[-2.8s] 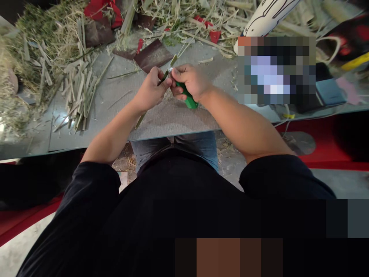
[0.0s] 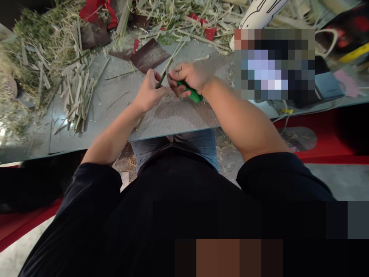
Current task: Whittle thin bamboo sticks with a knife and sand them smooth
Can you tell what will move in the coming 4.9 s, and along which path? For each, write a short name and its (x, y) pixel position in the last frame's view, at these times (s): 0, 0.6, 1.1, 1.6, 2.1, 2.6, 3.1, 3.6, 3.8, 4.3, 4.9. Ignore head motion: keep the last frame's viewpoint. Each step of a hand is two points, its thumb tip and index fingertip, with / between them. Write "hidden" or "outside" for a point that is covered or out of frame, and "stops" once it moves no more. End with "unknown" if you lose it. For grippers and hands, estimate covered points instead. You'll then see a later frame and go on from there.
green utility knife: (186, 86) (185, 85) (183, 92) (186, 77) (188, 75) (182, 91) (185, 86) (183, 90) (183, 91) (193, 76) (191, 75)
thin bamboo stick: (160, 82) (160, 82) (160, 84) (159, 88) (161, 75) stops
left hand: (169, 91)/(159, 80) (167, 94)/(157, 81) (170, 92)/(157, 81) (165, 79)/(159, 83) (160, 80)/(162, 84) (166, 86)/(159, 88) (166, 77)/(160, 87) (165, 78)/(161, 87) (166, 82)/(161, 88) (161, 84)/(163, 89) (160, 83)/(163, 89)
right hand: (161, 65)/(172, 86) (161, 71)/(172, 87) (160, 73)/(171, 88) (167, 54)/(174, 64) (179, 46)/(179, 62) (161, 72)/(170, 90) (167, 60)/(172, 83) (164, 62)/(170, 88) (162, 65)/(169, 89) (170, 54)/(179, 74) (170, 58)/(178, 74)

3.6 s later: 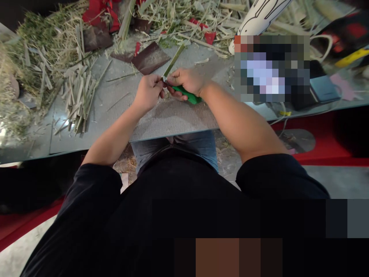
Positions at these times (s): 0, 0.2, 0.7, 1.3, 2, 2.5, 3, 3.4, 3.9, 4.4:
green utility knife: (183, 92) (184, 92) (194, 77) (192, 77) (192, 77) (186, 84) (182, 89) (184, 87) (187, 81) (188, 81)
left hand: (166, 80)/(162, 88) (167, 83)/(162, 89) (162, 85)/(164, 90) stops
right hand: (165, 64)/(171, 89) (163, 67)/(170, 91) (172, 56)/(180, 76) (171, 60)/(179, 76) (170, 53)/(179, 74) (163, 65)/(174, 81) (157, 71)/(169, 88) (160, 66)/(171, 86) (162, 64)/(173, 81) (164, 64)/(175, 79)

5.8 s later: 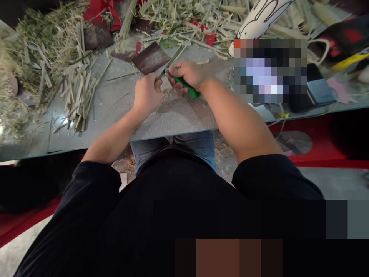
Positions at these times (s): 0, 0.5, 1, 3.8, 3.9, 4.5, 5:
green utility knife: (184, 83) (189, 77) (189, 78) (186, 81) (183, 87) (186, 87) (186, 90)
left hand: (160, 84)/(161, 91) (161, 83)/(159, 90) (162, 83)/(160, 91) (162, 78)/(160, 88) (161, 77)/(160, 87) (168, 69)/(160, 88) (164, 72)/(160, 86)
right hand: (162, 61)/(171, 84) (170, 51)/(177, 73) (167, 56)/(176, 75) (167, 53)/(173, 78) (161, 64)/(170, 85) (166, 64)/(173, 85) (167, 66)/(172, 87)

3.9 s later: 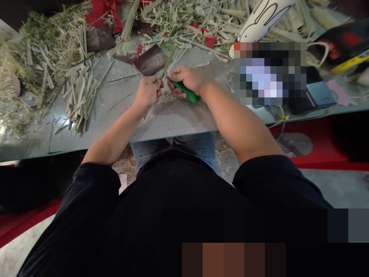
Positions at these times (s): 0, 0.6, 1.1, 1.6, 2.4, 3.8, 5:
green utility knife: (184, 88) (186, 88) (186, 91) (182, 95) (184, 96) (182, 91) (182, 97)
left hand: (161, 78)/(160, 88) (168, 71)/(161, 89) (164, 73)/(161, 87) (162, 68)/(164, 89) (175, 87)/(161, 85) (170, 83)/(160, 92) (173, 86)/(155, 87)
right hand: (162, 65)/(171, 86) (167, 65)/(173, 86) (168, 67)/(172, 88) (164, 69)/(169, 94) (165, 82)/(174, 94) (166, 60)/(173, 84) (158, 78)/(172, 93)

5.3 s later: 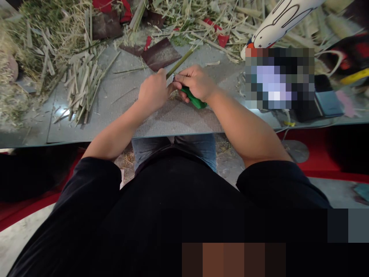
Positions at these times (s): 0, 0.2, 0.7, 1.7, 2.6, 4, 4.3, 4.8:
green utility knife: (190, 94) (190, 91) (208, 51) hidden (168, 112) (200, 61) (194, 69) (191, 71)
thin bamboo stick: (170, 73) (168, 73) (161, 70) (173, 57) (158, 111) (192, 56) (185, 65) (181, 70)
square brown sandpaper sheet: (161, 55) (161, 55) (161, 55) (161, 55) (161, 55) (161, 55) (161, 55) (164, 62)
left hand: (180, 81)/(165, 84) (176, 79)/(164, 83) (166, 66)/(166, 69) (156, 71)/(159, 78) (139, 104)/(141, 99) (136, 97)/(136, 100) (133, 95)/(134, 99) (173, 91)/(171, 76)
right hand: (170, 69)/(181, 90) (177, 62)/(180, 82) (187, 47)/(202, 57) unknown

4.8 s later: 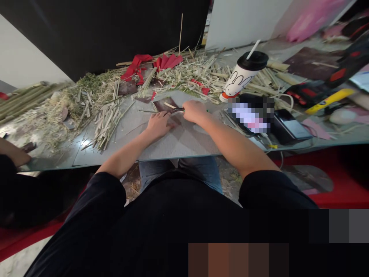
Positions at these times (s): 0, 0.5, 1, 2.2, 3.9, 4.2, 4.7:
green utility knife: (187, 110) (187, 103) (194, 99) (170, 120) (189, 95) (190, 97) (183, 110)
thin bamboo stick: (179, 109) (177, 103) (186, 98) (158, 117) (183, 92) (183, 95) (173, 101)
square brown sandpaper sheet: (166, 106) (165, 106) (167, 109) hidden (122, 88) (139, 95) (144, 108)
right hand: (186, 112)/(185, 111) (189, 106)/(184, 105) (194, 102)/(192, 100) (169, 121)/(166, 122) (187, 95)/(188, 92) (189, 102)/(189, 99) (170, 104)/(176, 105)

